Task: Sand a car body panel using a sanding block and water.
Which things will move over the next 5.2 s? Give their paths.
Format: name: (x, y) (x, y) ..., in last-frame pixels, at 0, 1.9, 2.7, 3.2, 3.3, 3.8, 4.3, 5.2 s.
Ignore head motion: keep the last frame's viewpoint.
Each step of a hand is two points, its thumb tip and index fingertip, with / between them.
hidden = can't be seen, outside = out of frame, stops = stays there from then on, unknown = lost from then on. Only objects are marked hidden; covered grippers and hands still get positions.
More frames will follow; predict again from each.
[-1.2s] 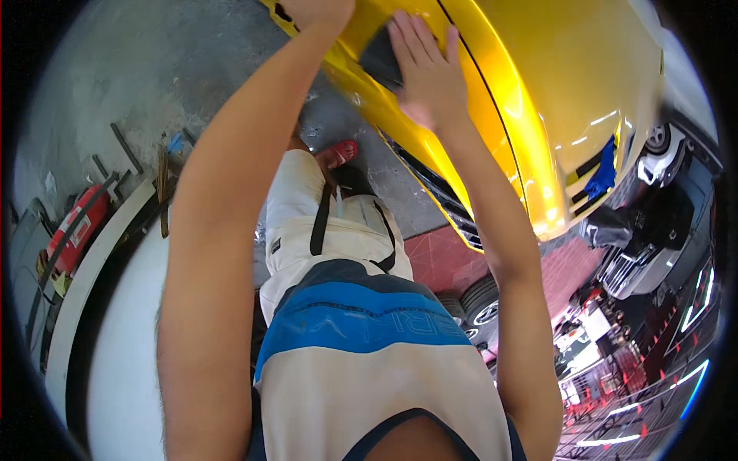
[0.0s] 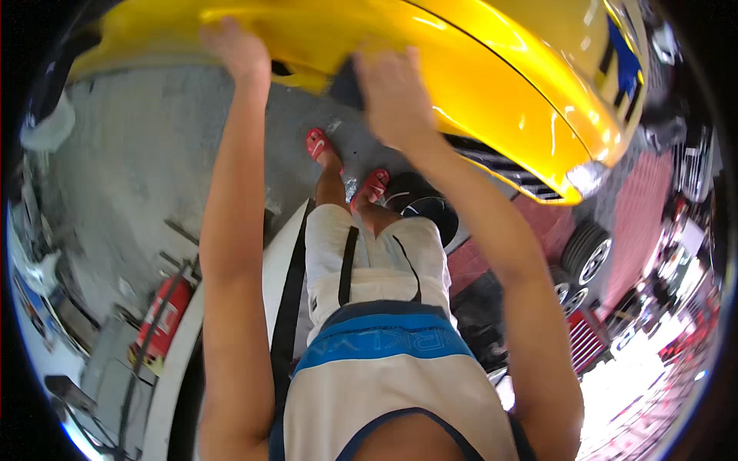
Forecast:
black sandpaper sanding block: (352, 84) outside (352, 31) (374, 49) (309, 20) (378, 56) (350, 83) (323, 77)
left hand: (235, 27)/(220, 21) (457, 93)/(455, 71) (238, 24)/(229, 7) (231, 27)/(223, 9) (232, 29)/(220, 12) (204, 32)/(191, 25) (196, 21)/(179, 26) (195, 23)/(181, 27)
right hand: (378, 98)/(367, 61) outside/(406, 10) (370, 46)/outside (377, 62)/(337, 11) (354, 49)/(299, 4) (385, 66)/(336, 18) (357, 89)/(316, 43) (340, 83)/(282, 41)

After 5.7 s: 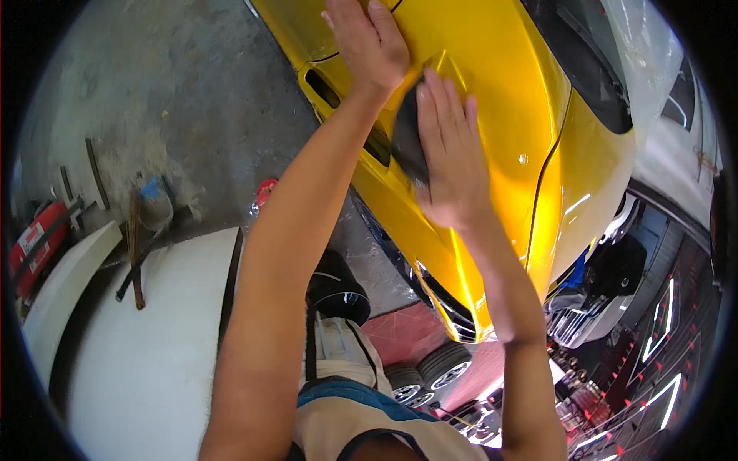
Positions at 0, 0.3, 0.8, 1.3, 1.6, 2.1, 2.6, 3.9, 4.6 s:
black sandpaper sanding block: (412, 131) (420, 114) (431, 179) (413, 149) (402, 168) (425, 104) (432, 184) (417, 163) (445, 170)
left hand: (375, 4)/outside (377, 3)/outside (376, 3)/outside (378, 1)/outside (374, 8)/outside (378, 8)/outside (379, 19)/outside (381, 13)/outside (379, 9)/outside
right hand: (415, 178)/(426, 103) (423, 157)/(445, 82) (427, 178)/(447, 117) (410, 155)/(436, 93) (403, 168)/(419, 106) (426, 147)/(446, 81) (429, 196)/(454, 142) (421, 176)/(430, 109) (439, 179)/(458, 118)

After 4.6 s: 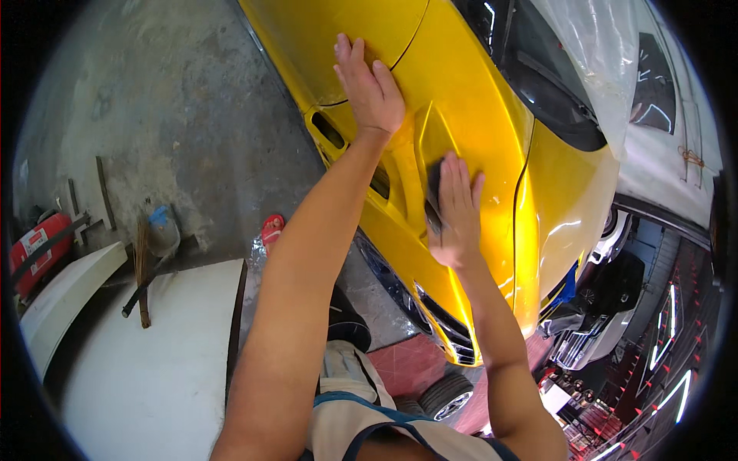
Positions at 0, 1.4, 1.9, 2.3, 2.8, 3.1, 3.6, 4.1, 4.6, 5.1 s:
black sandpaper sanding block: (436, 195) (430, 251) (412, 165) (421, 172) (400, 205) (401, 279) (344, 349) (312, 324) (345, 350) (513, 296)
left hand: (379, 61)/(359, 37) (383, 53)/(360, 30) (377, 53)/(358, 30) (375, 53)/(355, 31) (350, 37)/(342, 20) (330, 23)/(325, 6) (482, 175)/(478, 126) (502, 160)/(505, 100) (469, 195)/(465, 155) (472, 305)/(484, 282)
right hand: (431, 204)/(444, 150) (430, 246)/(444, 207) (420, 195)/(427, 139) (423, 193)/(443, 143) (412, 218)/(434, 185) (407, 287)/(430, 255) (350, 346)/(343, 346) (306, 324)/(307, 324) (343, 354)/(339, 348) (507, 304)/(506, 287)

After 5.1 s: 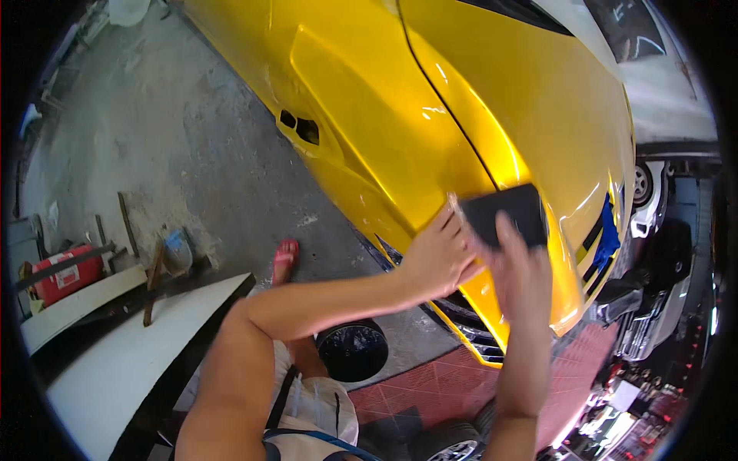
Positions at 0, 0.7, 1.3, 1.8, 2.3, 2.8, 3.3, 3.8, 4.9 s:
black sandpaper sanding block: (505, 218) (390, 129) (407, 138) (350, 47) (336, 29) (386, 89) (394, 113) (393, 122) (402, 200)
left hand: (472, 267)/(482, 232) (307, 29)/(298, 3) (309, 35)/(302, 11) (305, 55)/(293, 31) (299, 62)/(287, 36) (300, 56)/(288, 34) (297, 60)/(285, 35) (293, 59)/(279, 36) (302, 55)/(290, 30)
right hand: (497, 229)/(494, 211) (409, 160)/(401, 93) (413, 154)/(395, 83) (367, 64)/(336, 13) (369, 51)/outside (385, 106)/(414, 49) (383, 131)/(418, 70) (391, 145)/(416, 80) (394, 206)/(386, 139)

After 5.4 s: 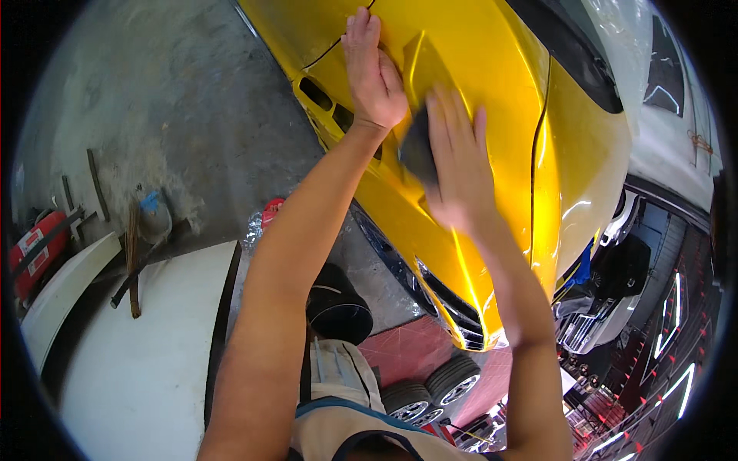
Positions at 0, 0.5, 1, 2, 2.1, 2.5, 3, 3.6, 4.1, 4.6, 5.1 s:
black sandpaper sanding block: (420, 146) (387, 83) (375, 108) (453, 239) (474, 262) (379, 310) (325, 333) (310, 299) (300, 275) (407, 342) (493, 182)
left hand: (383, 52)/(382, 16) (369, 38)/(363, 11) (380, 50)/(364, 15) (482, 187)/(503, 150) (499, 218)/(519, 191) (531, 294)/(534, 289) (486, 306)/(496, 307) (496, 298)/(502, 300) (506, 306)/(511, 307) (477, 303)/(487, 303) (464, 202)/(489, 184)
right hand: (429, 171)/(435, 106) (396, 135)/(430, 72) (394, 164)/(437, 117) (441, 262)/(485, 240) (460, 278)/(495, 263) (420, 334)/(440, 304) (325, 332)/(320, 325) (307, 299)/(302, 298) (303, 281)/(302, 276) (406, 345)/(412, 334) (479, 183)/(472, 183)

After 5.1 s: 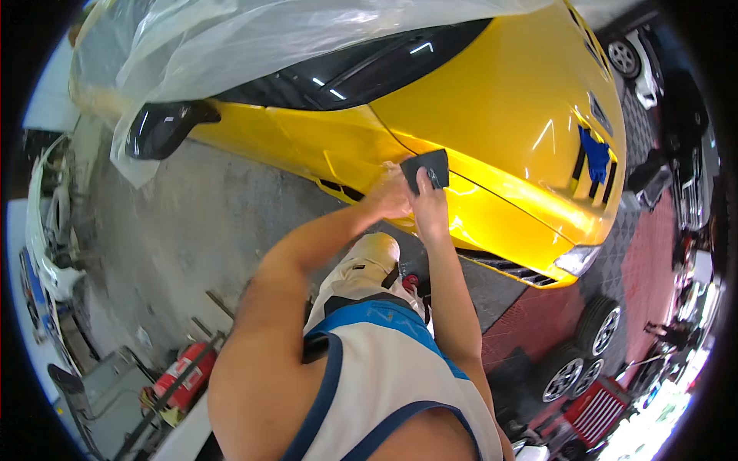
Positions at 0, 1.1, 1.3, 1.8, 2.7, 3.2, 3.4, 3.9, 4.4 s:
black sandpaper sanding block: (426, 171) (373, 156) (367, 160) (363, 159) (360, 166) (368, 166) (336, 147) (374, 160) (324, 149)
left hand: (421, 194)/(431, 171) (291, 121)/(271, 108) (269, 116)/(249, 116) (268, 122)/(247, 119) (264, 116)/(243, 117) (262, 117)/(241, 117) (268, 118)/(246, 116) (270, 118)/(247, 115) (276, 115)/(250, 114)
right hand: (412, 180)/(418, 180) (375, 167)/(381, 133) (374, 168)/(376, 129) (367, 169)/(376, 129) (368, 174)/(379, 137) (374, 157)/(374, 129) (357, 152)/(352, 124) (378, 154)/(363, 128) (348, 147)/(330, 120)

